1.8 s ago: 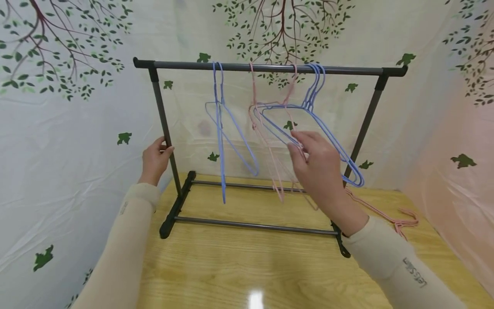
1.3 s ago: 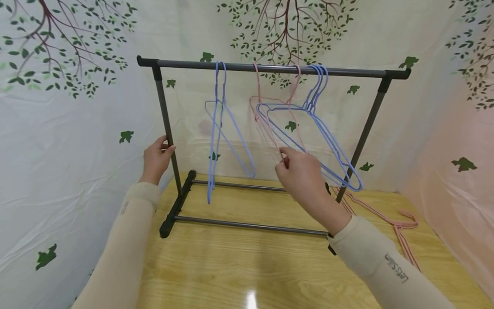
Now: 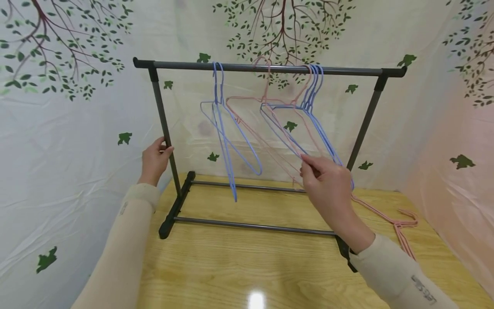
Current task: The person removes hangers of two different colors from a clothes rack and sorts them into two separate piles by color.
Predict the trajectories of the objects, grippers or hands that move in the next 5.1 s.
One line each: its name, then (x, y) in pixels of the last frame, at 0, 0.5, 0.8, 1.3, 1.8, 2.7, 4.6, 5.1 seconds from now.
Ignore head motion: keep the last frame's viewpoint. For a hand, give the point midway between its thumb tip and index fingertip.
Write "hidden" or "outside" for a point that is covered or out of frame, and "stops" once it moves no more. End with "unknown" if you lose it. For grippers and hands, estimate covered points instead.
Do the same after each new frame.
pink wire hanger: (272, 137) (270, 134) (275, 149) (295, 164) (297, 179) (292, 212) (381, 182) (410, 189)
right hand: (302, 158) (299, 156) (297, 168) (300, 204) (310, 225) (317, 242) (433, 241) unknown

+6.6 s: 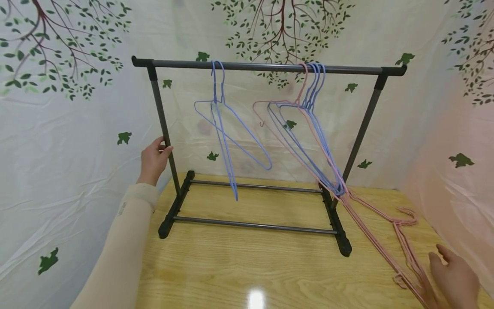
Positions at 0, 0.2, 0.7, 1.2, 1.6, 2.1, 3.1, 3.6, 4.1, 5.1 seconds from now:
pink wire hanger: (301, 139) (301, 139) (301, 139) (301, 139) (300, 139) (296, 130) (335, 132) (414, 110) (464, 119) (418, 202)

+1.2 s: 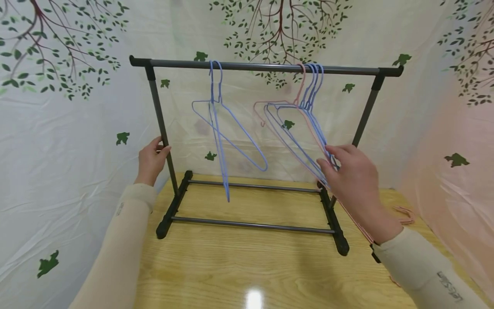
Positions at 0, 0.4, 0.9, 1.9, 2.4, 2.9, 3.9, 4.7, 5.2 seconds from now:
pink wire hanger: (299, 139) (298, 139) (294, 130) (332, 132) (409, 110) (458, 119) (414, 201) (399, 239) (389, 233)
right hand: (323, 155) (329, 157) (329, 151) (384, 174) (440, 172) (487, 181) (441, 232) (434, 254) (417, 223)

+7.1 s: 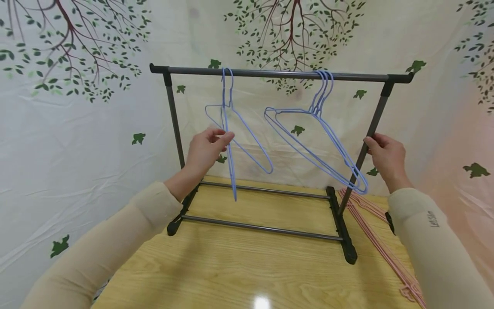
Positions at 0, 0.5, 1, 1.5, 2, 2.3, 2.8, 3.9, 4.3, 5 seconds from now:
blue wire hanger: (228, 144) (216, 142) (208, 138) (198, 146) (191, 157) (190, 172) (200, 185) (255, 232) (260, 262) (265, 279)
left hand: (232, 134) (223, 136) (208, 134) (199, 144) (192, 161) (188, 178) (184, 194) (225, 224) (228, 241) (231, 262)

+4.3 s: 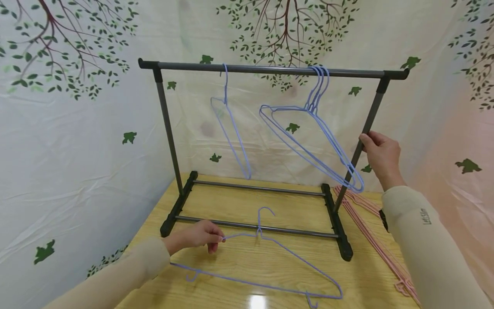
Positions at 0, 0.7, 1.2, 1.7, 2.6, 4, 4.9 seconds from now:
blue wire hanger: (256, 262) (262, 280) (263, 284) stops
blue wire hanger: (231, 133) (231, 133) (231, 133) (231, 133) (231, 133) (222, 126) (224, 139)
left hand: (223, 241) (226, 262) (227, 264) (229, 254) (230, 124) (227, 127) (199, 145)

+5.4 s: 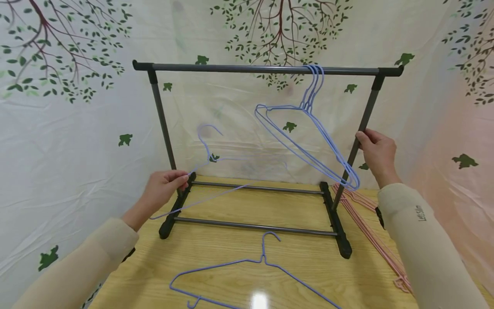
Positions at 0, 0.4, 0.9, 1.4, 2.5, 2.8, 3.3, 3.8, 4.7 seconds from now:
blue wire hanger: (220, 178) (237, 219) (260, 266) (258, 277) (258, 283) stops
blue wire hanger: (305, 139) (305, 139) (305, 139) (305, 139) (305, 139) (305, 139) (305, 139) (305, 139) (293, 138)
left hand: (191, 178) (210, 209) (234, 246) (237, 257) (248, 215) (265, 175) (313, 137) (325, 132) (313, 129)

